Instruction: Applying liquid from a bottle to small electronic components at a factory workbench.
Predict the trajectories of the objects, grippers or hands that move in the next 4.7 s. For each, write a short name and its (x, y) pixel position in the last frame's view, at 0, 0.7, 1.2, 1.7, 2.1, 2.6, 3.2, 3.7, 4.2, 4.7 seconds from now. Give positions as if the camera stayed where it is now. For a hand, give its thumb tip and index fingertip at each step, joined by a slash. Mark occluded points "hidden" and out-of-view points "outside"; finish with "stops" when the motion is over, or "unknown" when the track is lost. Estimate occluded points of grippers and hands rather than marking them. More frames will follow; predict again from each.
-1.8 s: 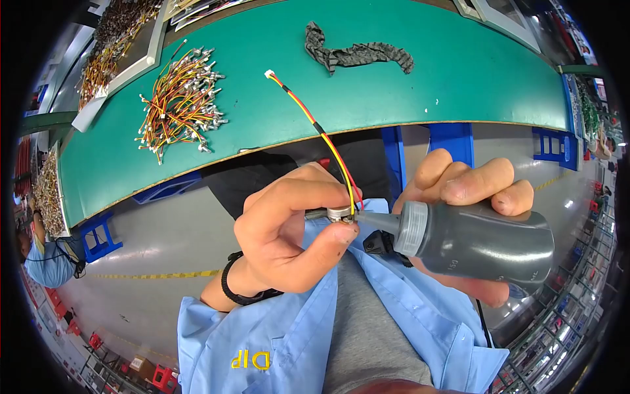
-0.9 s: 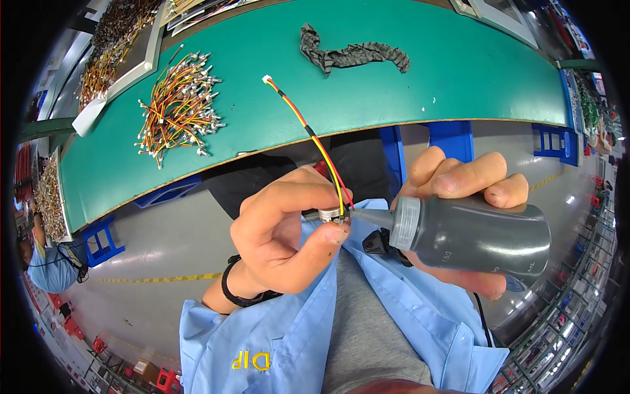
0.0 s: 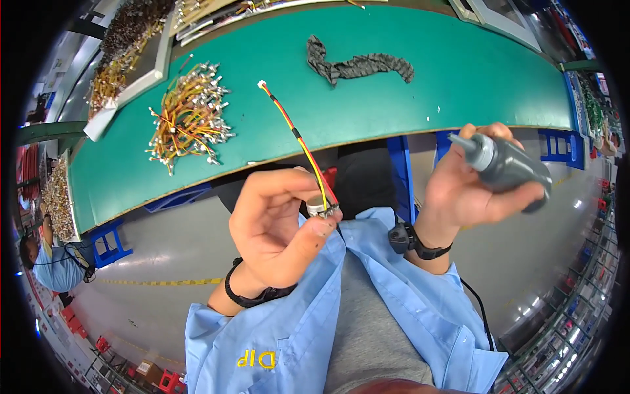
squeeze bottle of dark liquid: (506, 167) (440, 102) (429, 95) (430, 98) (446, 97) (450, 94) (448, 97) (444, 89) (441, 95) (448, 102)
potentiometer with colored wires: (307, 155) outside outside outside hidden hidden hidden hidden hidden hidden
potentiometer with colored wires: hidden hidden hidden hidden hidden hidden (230, 122) (251, 84) (317, 82) (340, 94)
left hand: (326, 223)/(318, 192) outside outside outside (174, 101)/(174, 97) (236, 141)/(223, 142) (238, 123)/(234, 123) (259, 115)/(256, 109) (318, 124)/(322, 118) (345, 120)/(346, 112)
right hand: (539, 197)/(518, 142) (462, 98)/(438, 86) (450, 91)/(425, 81) (450, 92)/(426, 81) (477, 103)/(438, 84) (488, 111)/(441, 82) (480, 103)/(434, 85) (472, 93)/(431, 78) (467, 94)/(430, 79) (475, 102)/(439, 90)

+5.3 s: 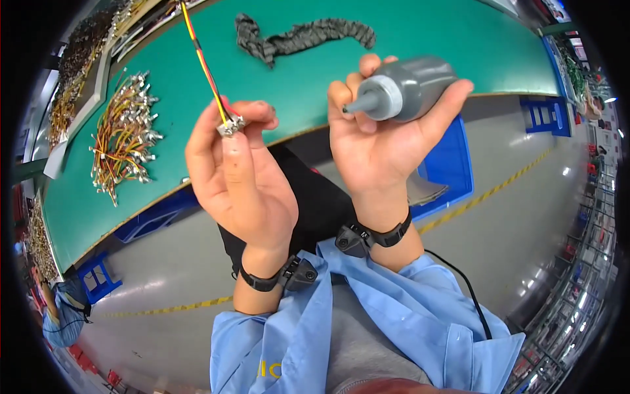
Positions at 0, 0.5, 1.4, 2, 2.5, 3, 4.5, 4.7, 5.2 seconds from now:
squeeze bottle of dark liquid: (408, 90) (404, 184) (414, 251) (418, 245) (422, 236) (424, 232) (319, 8) (334, 11) (324, 7)
potentiometer with colored wires: (210, 79) (219, 150) (255, 159) (257, 155) (250, 155) (251, 152) (252, 7) (265, 7) (271, 8)
crumpled dark gray cloth: (298, 38) (298, 38) (298, 38) (298, 38) (298, 38) (298, 38) (281, 46) (295, 34) (280, 22)
left hand: (233, 139)/(220, 102) (249, 218)/(225, 180) (279, 251)/(256, 215) (277, 248)/(259, 211) (274, 257)/(257, 212) (272, 251)/(257, 214) (254, 25)/(259, 20) (269, 29)/(272, 23) (280, 39)/(275, 29)
right hand: (475, 97)/(392, 63) (503, 229)/(396, 125) (478, 343)/(452, 197) (487, 332)/(461, 187) (482, 317)/(462, 181) (487, 313)/(469, 176) outside/(307, 4) outside/(317, 4) outside

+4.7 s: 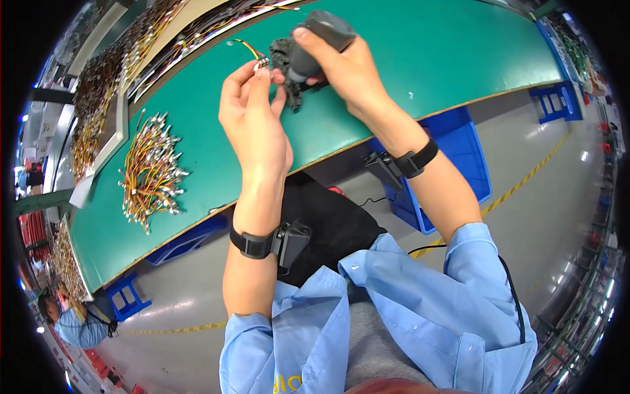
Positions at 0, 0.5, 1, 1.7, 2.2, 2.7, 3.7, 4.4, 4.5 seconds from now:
squeeze bottle of dark liquid: (317, 43) (308, 40) (344, 37) (319, 37) (346, 37) (361, 44) (362, 73) (362, 65) (357, 52)
potentiometer with colored wires: (253, 51) (260, 50) (264, 63) (223, 52) (196, 50) (200, 62) (217, 75) (202, 79) (193, 76)
crumpled dark gray cloth: (287, 71) (281, 59) (292, 48) (273, 52) (262, 66) stops
left hand: (261, 73)/(263, 65) (274, 78)/(268, 68) (277, 95)/(271, 84) (237, 80)/(233, 72) (200, 68)/(197, 61) (212, 93)/(208, 80) (222, 111)/(220, 97) (211, 110)/(209, 95) (205, 105)/(203, 91)
right hand: (301, 35)/(300, 38) (297, 32)/(313, 30) (341, 21)/(335, 25) (301, 31)/(309, 30) (365, 17)/(338, 27) (408, 26)/(354, 31) (398, 68)/(357, 71) (397, 53)/(358, 59) (393, 31)/(354, 41)

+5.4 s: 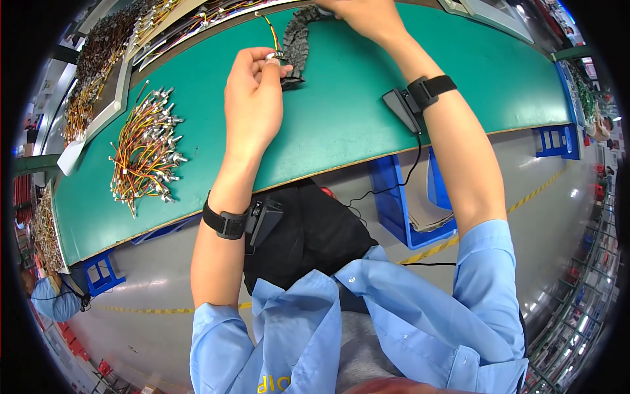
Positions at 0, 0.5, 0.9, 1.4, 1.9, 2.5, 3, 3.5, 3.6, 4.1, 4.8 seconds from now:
squeeze bottle of dark liquid: (325, 6) (320, 5) outside outside outside outside outside outside outside outside outside
potentiometer with colored wires: (273, 35) (273, 34) (273, 38) (235, 18) (141, 24) outside (192, 0) hidden hidden hidden hidden
left hand: (273, 61)/(274, 55) (273, 61)/(275, 57) (273, 62)/(274, 58) (236, 58)/(237, 45) (142, 53)/(143, 43) (162, 16)/(171, 4) (165, 17)/(165, 9) (124, 42)/(126, 32) (110, 73)/(114, 48) (178, 260)/(103, 255) (220, 299)/(137, 316)

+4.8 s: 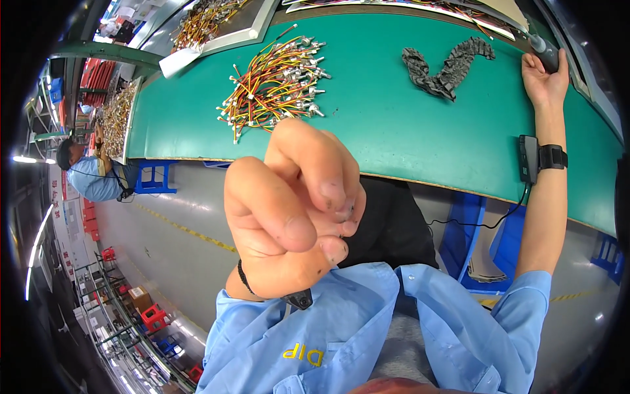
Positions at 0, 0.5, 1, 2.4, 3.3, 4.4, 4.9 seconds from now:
left hand: (357, 263)/(285, 253) (374, 258)/(295, 246) (367, 256)/(294, 235) (287, 186)/(238, 166) (298, 172)/(252, 173) (290, 93)/(296, 94) (295, 93)/(299, 93)
right hand: (556, 52)/(536, 44) (554, 51)/(536, 44) (555, 52)/(537, 44) (556, 52)/(535, 43) (556, 52)/(536, 44) (564, 48)/(550, 45) unknown

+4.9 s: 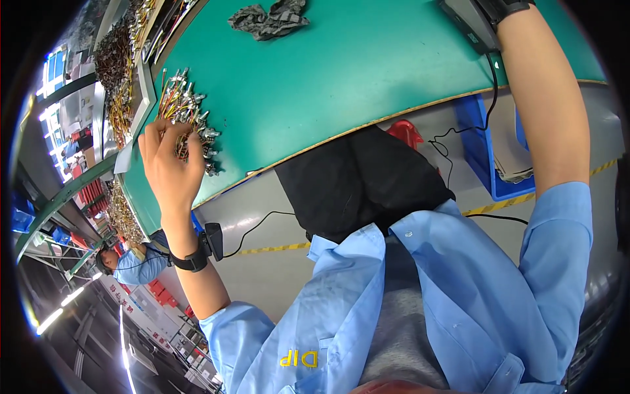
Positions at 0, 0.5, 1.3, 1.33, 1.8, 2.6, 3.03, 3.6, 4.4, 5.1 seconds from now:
squeeze bottle of dark liquid: hidden hidden hidden hidden hidden (273, 91) (292, 189) (313, 177) (336, 372) (354, 367)
potentiometer with colored wires: hidden (147, 108) (234, 103) (241, 107) (255, 68) (248, 91) (256, 118) (272, 178) (249, 209) (256, 201)
left hand: (184, 136)/(187, 133) (155, 125)/(154, 121) (240, 108)/(245, 95) (239, 109)/(244, 95) (268, 120)/(259, 111) (289, 166)/(279, 150) (307, 186)/(299, 171) (311, 227)/(304, 215) (298, 279)/(279, 253) (314, 276)/(289, 260)

